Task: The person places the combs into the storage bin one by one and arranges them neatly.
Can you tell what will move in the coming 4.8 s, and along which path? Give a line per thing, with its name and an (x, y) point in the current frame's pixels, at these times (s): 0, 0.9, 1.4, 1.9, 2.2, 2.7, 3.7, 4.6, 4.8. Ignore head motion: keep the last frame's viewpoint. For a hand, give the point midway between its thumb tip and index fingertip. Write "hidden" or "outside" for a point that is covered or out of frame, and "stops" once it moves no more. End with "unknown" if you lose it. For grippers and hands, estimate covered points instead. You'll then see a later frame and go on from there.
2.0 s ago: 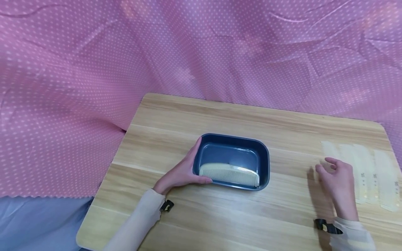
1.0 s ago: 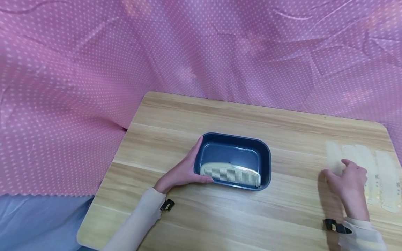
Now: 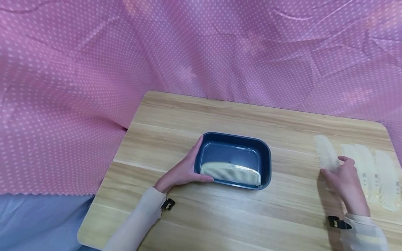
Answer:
translucent cream comb: (329, 160) (318, 153) (310, 150) (296, 148) (287, 148) (273, 150) (252, 152) (234, 160) (231, 163)
right hand: (330, 163) (325, 154) (313, 150) (300, 148) (291, 147) (277, 149) (258, 152) (239, 158) (235, 159)

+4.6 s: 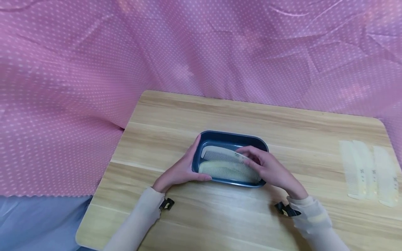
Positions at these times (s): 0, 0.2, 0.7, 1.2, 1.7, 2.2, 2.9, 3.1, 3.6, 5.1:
translucent cream comb: (231, 159) (229, 162) (227, 169) stops
right hand: (236, 156) (233, 158) (231, 163) (230, 164) (229, 163) (229, 164) (240, 152) (243, 149) (256, 144) (317, 146)

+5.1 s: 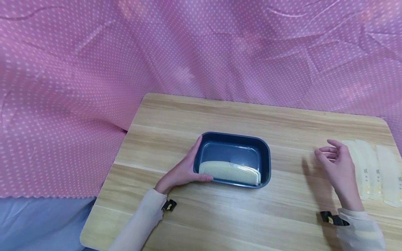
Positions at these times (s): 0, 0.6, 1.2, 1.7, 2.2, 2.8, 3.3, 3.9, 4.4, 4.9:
translucent cream comb: (353, 160) (353, 160) (353, 160) (353, 160) (355, 164) (347, 161) (328, 156) (308, 155) (301, 149) (289, 145)
right hand: (318, 145) (336, 152) (348, 160) (355, 166) (357, 166) (356, 159) (332, 153) (312, 148) (303, 144) (290, 140)

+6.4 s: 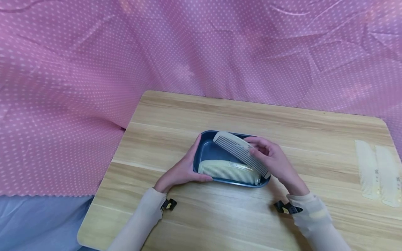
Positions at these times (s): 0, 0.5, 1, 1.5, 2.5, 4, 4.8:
translucent cream comb: (242, 151) (235, 157) (229, 168) stops
right hand: (244, 145) (236, 151) (229, 159) (228, 162) (240, 151) (327, 142) (352, 154)

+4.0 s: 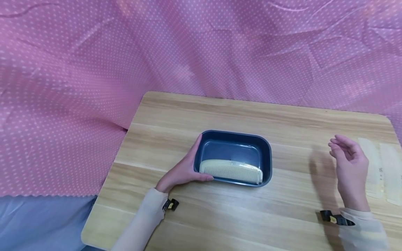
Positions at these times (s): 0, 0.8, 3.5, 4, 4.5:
translucent cream comb: (373, 167) (373, 167) hidden (357, 164) (347, 162)
right hand: (329, 140) (355, 152) unknown

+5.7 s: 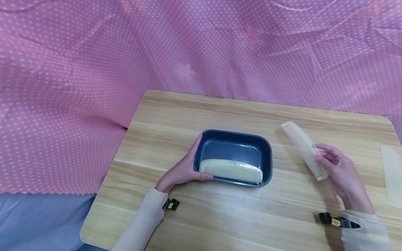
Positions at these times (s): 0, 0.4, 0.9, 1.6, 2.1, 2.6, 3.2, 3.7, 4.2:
translucent cream comb: (306, 149) (290, 149) (276, 149) (258, 148) (246, 151) (236, 156) (230, 166) (230, 169) (231, 170)
right hand: (310, 150) (294, 149) (281, 148) (266, 145) (252, 147) (243, 151) (236, 158) (235, 163) (235, 163)

